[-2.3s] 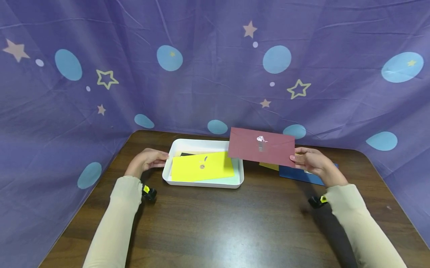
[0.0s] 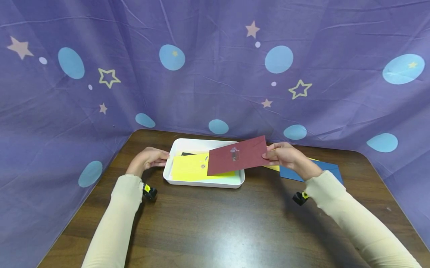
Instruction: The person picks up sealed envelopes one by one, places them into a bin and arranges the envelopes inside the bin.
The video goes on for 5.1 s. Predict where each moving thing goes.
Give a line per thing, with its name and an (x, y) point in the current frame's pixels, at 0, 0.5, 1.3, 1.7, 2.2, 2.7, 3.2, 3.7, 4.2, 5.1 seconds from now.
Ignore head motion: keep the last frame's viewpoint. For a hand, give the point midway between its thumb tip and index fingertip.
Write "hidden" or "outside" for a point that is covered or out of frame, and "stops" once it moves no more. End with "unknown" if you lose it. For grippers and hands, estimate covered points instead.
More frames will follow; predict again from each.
maroon envelope: (237, 156) (237, 158) (230, 154) (225, 155) (219, 155) (216, 155) (211, 155) (207, 155) (203, 156) (203, 158)
right hand: (258, 155) (259, 154) (251, 152) (246, 153) (241, 153) (237, 153) (232, 153) (228, 154) (225, 155) (226, 158)

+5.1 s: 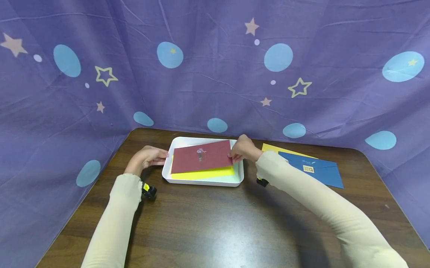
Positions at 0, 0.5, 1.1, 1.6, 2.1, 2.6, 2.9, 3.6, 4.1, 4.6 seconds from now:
right hand: (225, 157) (226, 154) (226, 156) (226, 156) (226, 156) (228, 155) (231, 153) (269, 145) (296, 152) (315, 160)

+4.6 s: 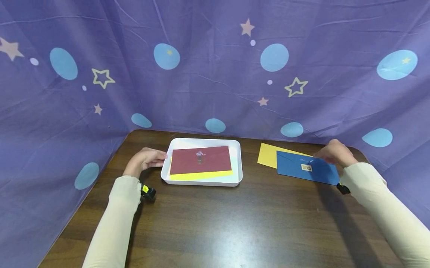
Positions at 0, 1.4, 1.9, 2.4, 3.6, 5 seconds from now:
right hand: (313, 158) (322, 166) (322, 167) (321, 168) (326, 171) unknown

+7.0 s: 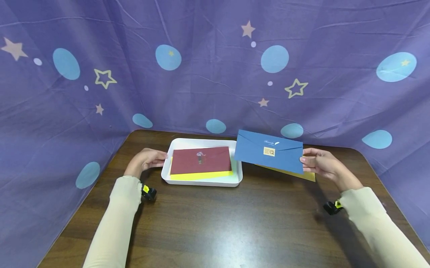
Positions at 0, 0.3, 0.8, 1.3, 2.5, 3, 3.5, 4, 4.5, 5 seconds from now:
blue envelope: (269, 152) (260, 153) (250, 154) (241, 156) (227, 159) (220, 160) (214, 159) (208, 160) (204, 159) (202, 159)
right hand: (294, 157) (287, 155) (277, 153) (268, 153) (251, 154) (243, 157) (237, 156) (232, 157) (227, 156) (225, 157)

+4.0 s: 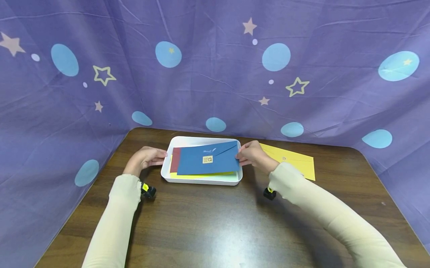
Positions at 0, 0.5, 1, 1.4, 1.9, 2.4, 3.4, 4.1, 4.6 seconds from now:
right hand: (232, 155) (228, 155) (226, 156) (224, 155) stops

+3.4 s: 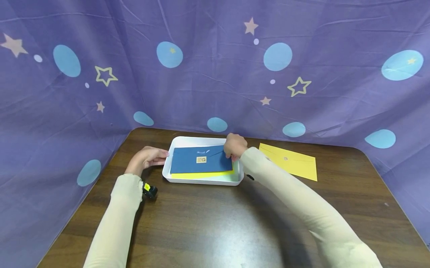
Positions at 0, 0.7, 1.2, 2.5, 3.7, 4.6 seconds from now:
right hand: (224, 154) (223, 154) (223, 155) (250, 143) (303, 156) (304, 162)

